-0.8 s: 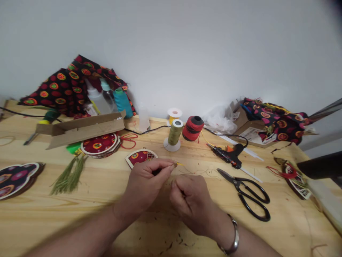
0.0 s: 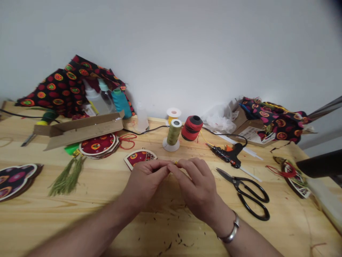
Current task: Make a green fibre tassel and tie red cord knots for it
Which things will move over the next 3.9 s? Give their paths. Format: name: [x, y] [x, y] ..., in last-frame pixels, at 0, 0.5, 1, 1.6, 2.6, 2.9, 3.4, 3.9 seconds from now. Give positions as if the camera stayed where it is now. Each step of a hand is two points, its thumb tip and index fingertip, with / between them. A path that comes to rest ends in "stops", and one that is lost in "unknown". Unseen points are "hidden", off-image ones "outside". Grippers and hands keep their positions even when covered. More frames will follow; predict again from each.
left hand: [174, 166]/[178, 163] [171, 170]/[180, 164] [176, 171]/[184, 165] [175, 171]/[183, 171] [174, 171]/[179, 180] [175, 170]/[181, 173] [173, 164]/[177, 167] [172, 164]/[182, 173]
right hand: [179, 175]/[170, 165] [180, 175]/[171, 169] [181, 167]/[178, 167] [180, 186]/[169, 184] [178, 189]/[168, 194] [171, 193]/[162, 198] [184, 171]/[185, 183] [180, 163]/[180, 170]

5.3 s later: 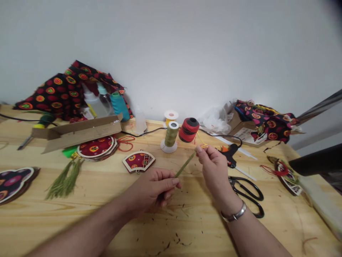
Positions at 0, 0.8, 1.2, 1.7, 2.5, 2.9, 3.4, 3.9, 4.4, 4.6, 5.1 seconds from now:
green tassel with yellow cord: [186, 164] [175, 178] [167, 174] [168, 173] [182, 169] [179, 172] [175, 174] [179, 169] [184, 177] [171, 194] [169, 199]
left hand: [181, 179]/[181, 190] [176, 172]/[179, 189] [174, 167]/[174, 175] [177, 169]/[174, 181] [182, 187]/[185, 185] [181, 181]/[184, 185] [179, 176]/[176, 190] [174, 173]/[175, 183] [169, 164]/[174, 159] [172, 167]/[182, 163] [180, 174]/[181, 196]
right hand: [198, 147]/[200, 158] [175, 179]/[172, 175] [171, 189]/[167, 187] [180, 173]/[177, 177] [184, 157]/[187, 165] [190, 158]/[187, 145] [179, 174]/[170, 175] [187, 163]/[187, 169] [189, 169]/[189, 177] [181, 180]/[178, 186] [182, 185]/[184, 191]

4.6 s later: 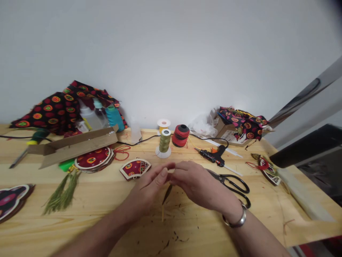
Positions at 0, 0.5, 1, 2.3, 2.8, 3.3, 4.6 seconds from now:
green tassel with yellow cord: [167, 193] [166, 199] [171, 197] [187, 185] [189, 193] [189, 191] [158, 186]
black scissors: [230, 184] [230, 184] [230, 184] [214, 213] [209, 213] [209, 214] [237, 188]
left hand: [167, 169]/[176, 165] [174, 174]/[177, 194] [172, 194]/[174, 203] [187, 188]/[189, 201] [191, 193]/[200, 197] [190, 192]/[197, 204] [151, 163]/[168, 181]
right hand: [175, 180]/[173, 186] [177, 185]/[179, 190] [194, 174]/[195, 179] [212, 239]/[217, 227] [214, 232]/[211, 228] [207, 227]/[211, 235] [165, 183]/[156, 178]

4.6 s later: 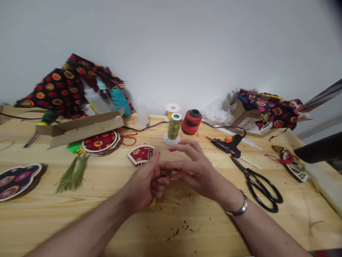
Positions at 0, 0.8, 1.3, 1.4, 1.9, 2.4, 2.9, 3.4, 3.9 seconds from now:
green tassel with yellow cord: [166, 174] [166, 177] [179, 161] [179, 159] [177, 164] [180, 165] [170, 170] [178, 183] [178, 181]
left hand: [158, 149]/[176, 169] [164, 153]/[179, 167] [175, 165]/[175, 161] [176, 169]/[174, 161] [175, 167]/[170, 164] [173, 165]/[174, 154] [173, 166]/[176, 172] [182, 174]/[185, 186] [180, 175]/[184, 180]
right hand: [174, 172]/[164, 165] [180, 169]/[175, 173] [191, 154]/[185, 155] [192, 153]/[187, 155] [186, 163]/[177, 156] [178, 165]/[182, 178] [181, 164]/[177, 163] [179, 165]/[183, 169] [180, 163]/[183, 167]

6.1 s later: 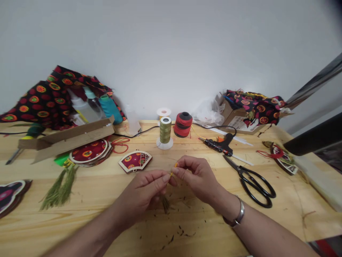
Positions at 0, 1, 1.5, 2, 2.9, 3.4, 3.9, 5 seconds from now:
green tassel with yellow cord: [166, 194] [164, 192] [165, 196] [164, 196] [164, 187] [164, 189] stops
left hand: [172, 176]/[175, 186] [169, 175]/[167, 189] [169, 176]/[171, 183] [169, 176]/[172, 182] [166, 172]/[170, 176] [168, 174]/[171, 178] stops
right hand: [173, 171]/[177, 177] [173, 173]/[166, 176] [175, 173]/[168, 179] [176, 172]/[170, 179] [176, 157]/[176, 168] [174, 164]/[180, 171] stops

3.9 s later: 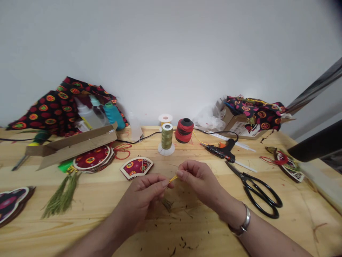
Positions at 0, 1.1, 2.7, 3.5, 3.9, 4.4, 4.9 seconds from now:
green tassel with yellow cord: [166, 198] [166, 198] [175, 184] [174, 197] [178, 210] [177, 221] [174, 212]
green thread spool: [167, 138] [167, 138] [167, 138] [167, 138] [167, 138] [164, 137] [157, 128]
left hand: [170, 180]/[174, 189] [170, 182]/[174, 187] [177, 192]/[177, 205] [179, 201]/[178, 215] [180, 216]/[183, 229] [182, 228]/[185, 239] [179, 218]/[180, 231]
right hand: [176, 172]/[182, 178] [176, 172]/[182, 179] [180, 166]/[185, 175] [191, 168]/[188, 167] [187, 159]/[186, 165] [161, 145]/[165, 142] [154, 137]/[160, 137]

